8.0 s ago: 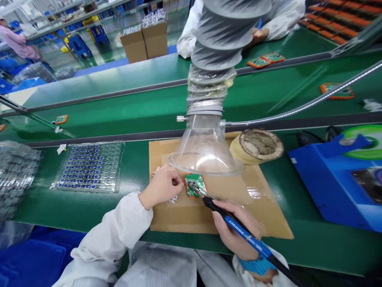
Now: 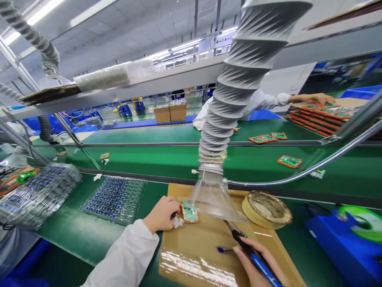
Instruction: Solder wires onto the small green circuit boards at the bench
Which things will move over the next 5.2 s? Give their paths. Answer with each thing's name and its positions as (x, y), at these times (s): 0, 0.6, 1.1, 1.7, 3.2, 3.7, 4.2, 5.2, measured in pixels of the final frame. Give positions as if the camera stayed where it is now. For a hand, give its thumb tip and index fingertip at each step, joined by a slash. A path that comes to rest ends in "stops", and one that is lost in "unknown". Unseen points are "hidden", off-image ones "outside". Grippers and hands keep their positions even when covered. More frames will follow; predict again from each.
blue soldering iron: (255, 258) (243, 264) (236, 262) outside outside outside outside (295, 286)
green circuit board in orange frame: (189, 211) (216, 245) (211, 240) (218, 243) stops
left hand: (175, 217)/(179, 217) (211, 261)/(218, 248) (212, 253)/(211, 254) (203, 235)/(202, 241) (201, 234)/(202, 239) (202, 234)/(201, 239) (201, 238)/(201, 241) unknown
right hand: (235, 244)/(241, 238) (223, 252)/(228, 244) (215, 244)/(219, 239) (252, 268)/(252, 266) (237, 272)/(237, 266) (251, 271)/(251, 269) (263, 268)/(263, 268) (269, 263)/(270, 257)

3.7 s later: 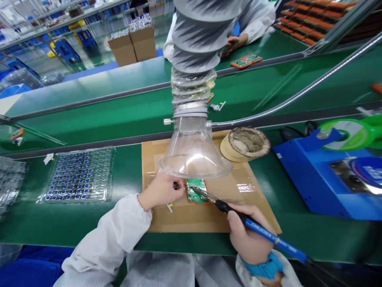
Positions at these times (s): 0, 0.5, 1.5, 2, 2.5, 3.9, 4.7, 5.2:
blue soldering iron: (254, 226) (264, 219) (268, 215) (267, 222) hidden (223, 215) stops
green circuit board in orange frame: (209, 98) hidden hidden (159, 145) hidden (189, 190) stops
right hand: (227, 210)/(228, 208) (238, 203)/(237, 202) (245, 200)/(248, 195) (242, 202)/(243, 197) unknown

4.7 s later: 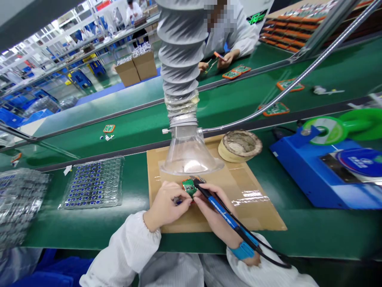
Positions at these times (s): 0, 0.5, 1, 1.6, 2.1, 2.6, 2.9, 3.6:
blue soldering iron: (220, 208) (221, 209) (239, 214) (239, 218) (236, 218) (235, 218) (236, 219) (245, 214)
left hand: (190, 199)/(189, 203) (191, 197)/(191, 203) (181, 191)/(180, 197) stops
right hand: (196, 197)/(199, 187) (197, 196)/(201, 188) (213, 200)/(215, 192) (215, 206)/(214, 202) (214, 206)/(213, 203) (213, 207)/(213, 203) (213, 206)/(213, 204) (221, 203)/(220, 200)

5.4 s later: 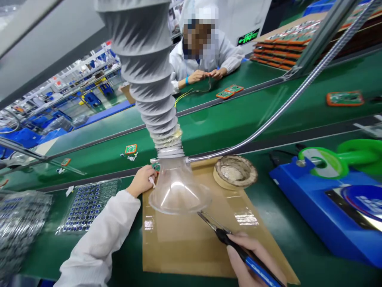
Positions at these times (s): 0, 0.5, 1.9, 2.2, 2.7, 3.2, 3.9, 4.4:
blue soldering iron: (246, 258) (223, 255) (208, 252) (207, 249) (207, 249) (236, 258) (224, 266) (224, 266)
green circuit board in orange frame: (156, 167) (178, 215) (184, 221) (183, 221) (183, 219) (187, 221) stops
left hand: (157, 174)/(156, 177) (151, 224)/(165, 223) (184, 239)/(185, 241) (186, 240)/(189, 242) (182, 233)/(183, 236) (175, 217)/(175, 224) stops
right hand: (230, 246)/(228, 241) (202, 240)/(206, 224) (192, 238)/(194, 221) (187, 237)/(193, 223) (186, 234)/(191, 223) (213, 241)/(212, 232) (203, 246)/(204, 244) (205, 247)/(204, 244)

